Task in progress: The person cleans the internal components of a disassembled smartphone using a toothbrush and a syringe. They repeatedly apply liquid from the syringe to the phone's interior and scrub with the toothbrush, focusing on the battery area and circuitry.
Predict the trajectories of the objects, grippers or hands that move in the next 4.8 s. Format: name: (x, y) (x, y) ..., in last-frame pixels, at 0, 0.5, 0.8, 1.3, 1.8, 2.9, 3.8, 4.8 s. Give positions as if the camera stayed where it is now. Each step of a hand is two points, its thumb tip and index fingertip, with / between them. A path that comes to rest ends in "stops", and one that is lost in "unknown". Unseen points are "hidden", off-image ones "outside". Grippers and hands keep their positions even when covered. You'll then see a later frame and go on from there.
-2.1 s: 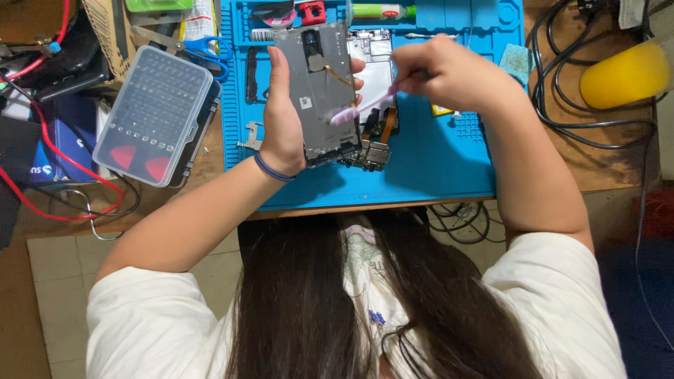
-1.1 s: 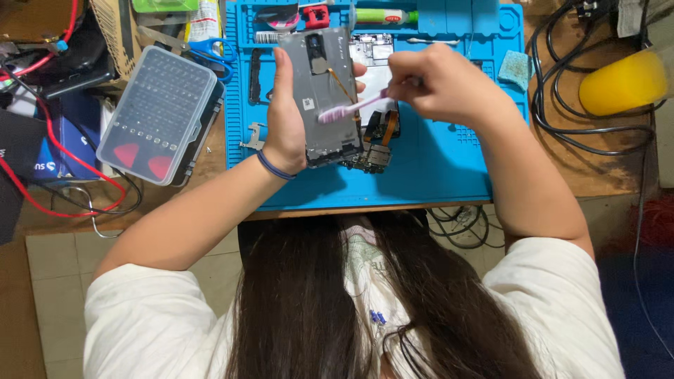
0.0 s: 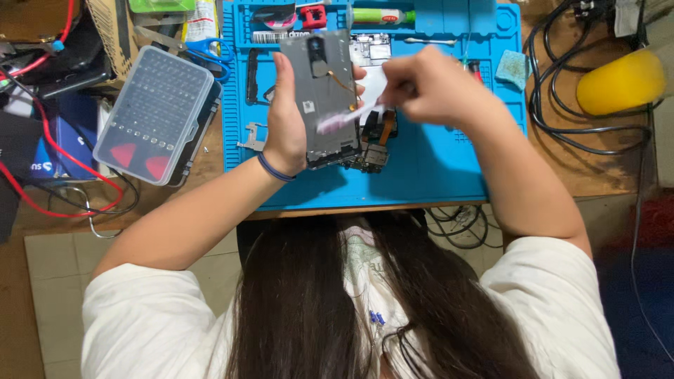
gray phone housing panel: (321, 99) (315, 92) (317, 95) (315, 94) (320, 88) (329, 76) (309, 76) (311, 66)
purple toothbrush: (373, 106) (376, 104) (366, 111) (376, 92) (383, 104) (476, 98) (361, 20) (376, 62)
left hand: (278, 55)/(355, 65) (268, 50)/(346, 51) (271, 52)/(348, 54) (267, 52)/(347, 59) (273, 40)/(345, 50) (295, 26)/(348, 31) (262, 41)/(319, 26) (265, 23)/(317, 14)
right hand: (400, 101)/(392, 105) (406, 101)/(395, 103) (392, 107)/(389, 111) (388, 86)/(392, 94) (394, 100)/(403, 100) (488, 98)/(486, 93) (381, 32)/(361, 11) (388, 64)/(370, 55)

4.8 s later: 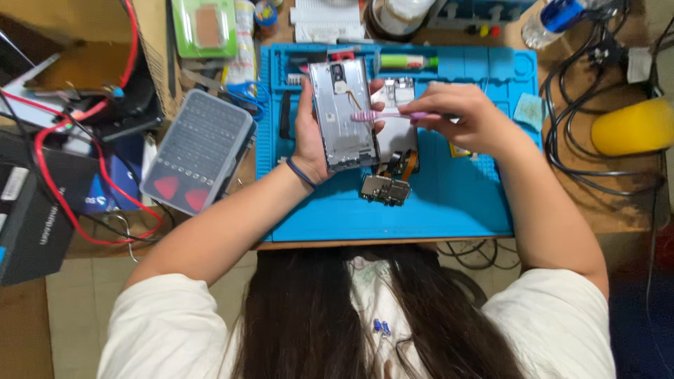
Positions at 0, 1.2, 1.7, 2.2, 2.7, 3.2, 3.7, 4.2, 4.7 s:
gray phone housing panel: (344, 115) (338, 118) (338, 127) (337, 127) (334, 129) (344, 121) (349, 129) (345, 127) (355, 140)
purple toothbrush: (406, 116) (389, 142) (390, 140) (381, 152) (380, 138) (400, 132) (392, 137) (388, 112) (381, 136)
left hand: (306, 77)/(353, 70) (299, 88)/(361, 83) (297, 93)/(363, 95) (295, 91)/(359, 99) (297, 88)/(362, 101) (311, 76)/(375, 76) (317, 77)/(381, 90) (313, 74)/(368, 81) (324, 86)/(381, 105)
right hand: (417, 117)/(401, 110) (414, 141)/(391, 141) (403, 140)/(405, 145) (400, 156)/(390, 160) (407, 137)/(398, 154) (411, 138)/(411, 134) (396, 140)/(403, 133) (394, 109)/(400, 109) (375, 153)/(396, 125)

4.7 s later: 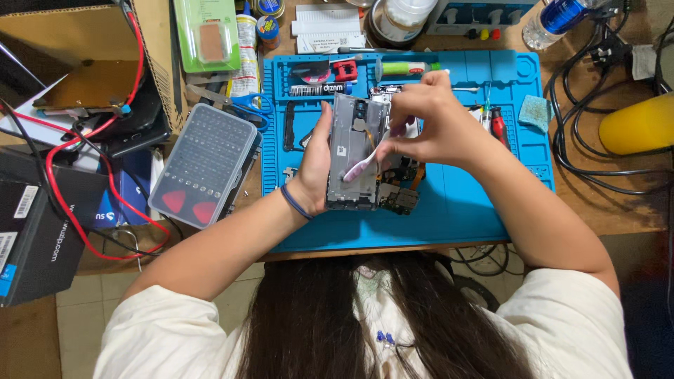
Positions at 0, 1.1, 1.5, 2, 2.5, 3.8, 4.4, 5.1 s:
gray phone housing panel: (357, 153) (333, 132) (335, 136) (339, 139) (335, 134) (337, 138) (341, 144) (344, 146)
left hand: (324, 102)/(382, 117) (289, 97)/(356, 94) (292, 98)/(359, 96) (298, 101)/(361, 99) (283, 93)/(355, 99) (298, 107)/(359, 105) (298, 107)/(362, 108) (304, 112)/(361, 110)
right hand: (378, 164)/(398, 136) (371, 151)/(398, 133) (369, 144)/(396, 131) (365, 161)/(395, 147) (370, 139)/(395, 131) (365, 160)/(390, 144) (366, 146)/(396, 137) (370, 151)/(398, 138)

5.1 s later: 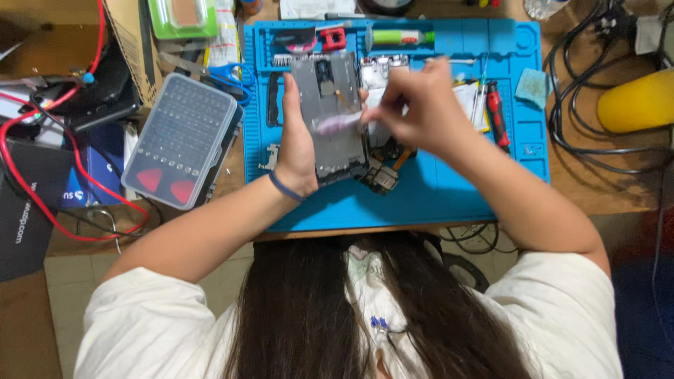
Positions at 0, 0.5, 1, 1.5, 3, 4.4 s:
purple toothbrush: (369, 114) (370, 100) (377, 99) (378, 107) (397, 122) (397, 122)
clear syringe with green needle hub: (479, 105) (479, 105) (479, 105) (479, 105) (482, 101) (399, 130)
left hand: (283, 76)/(347, 76) (282, 72)/(352, 71) (289, 80)/(350, 75) (286, 73)/(347, 67) (310, 69)/(370, 78) (292, 64)/(356, 65)
right hand: (358, 123)/(388, 108) (361, 102)/(398, 100) (370, 105)/(406, 100) (367, 118)/(401, 106) (478, 150)/(469, 118) (439, 154)/(423, 140)

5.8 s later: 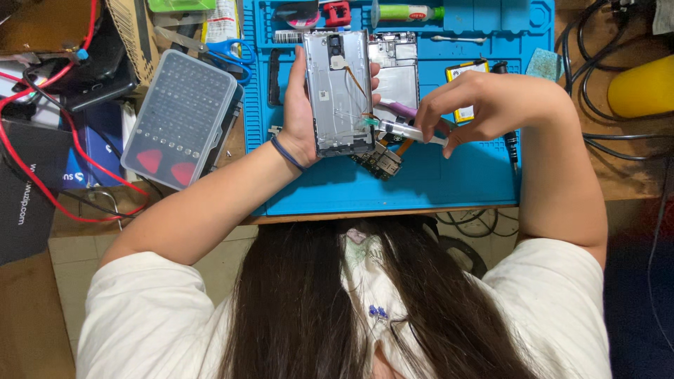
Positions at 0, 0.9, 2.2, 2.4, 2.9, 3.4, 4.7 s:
clear syringe with green needle hub: (404, 131) (405, 127) (417, 132) (417, 132) (417, 130) (440, 118) hidden
right hand: (443, 156)/(426, 143) (445, 155)/(427, 140) (456, 158)/(441, 149) (457, 156)/(443, 147) (455, 155)/(438, 146) (485, 153)/(459, 130) (422, 120)/(410, 96)

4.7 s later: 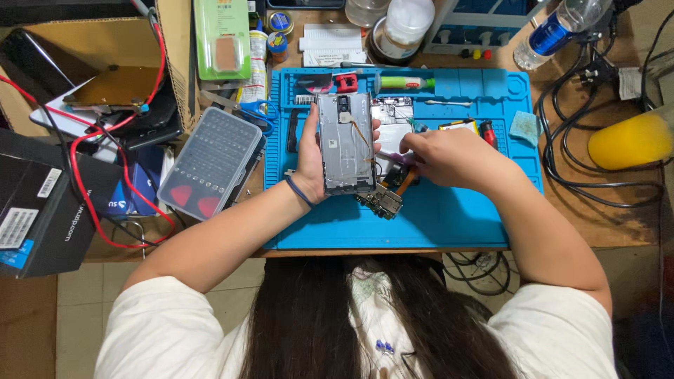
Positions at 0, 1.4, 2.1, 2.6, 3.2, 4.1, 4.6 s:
purple toothbrush: (405, 159) (394, 153) (397, 143) (387, 163) (394, 161) (403, 156) (401, 161)
left hand: (315, 104)/(366, 110) (313, 107)/(366, 103) (296, 113)/(364, 100) (322, 109)/(367, 99) (318, 108)/(361, 95) (318, 106)/(370, 98) (318, 111)/(362, 98)
right hand: (419, 168)/(407, 149) (409, 160)/(413, 154) (415, 144)/(417, 144) (408, 170)/(402, 168) (416, 166)/(412, 164) (427, 160)/(421, 157) (415, 162)/(418, 160)

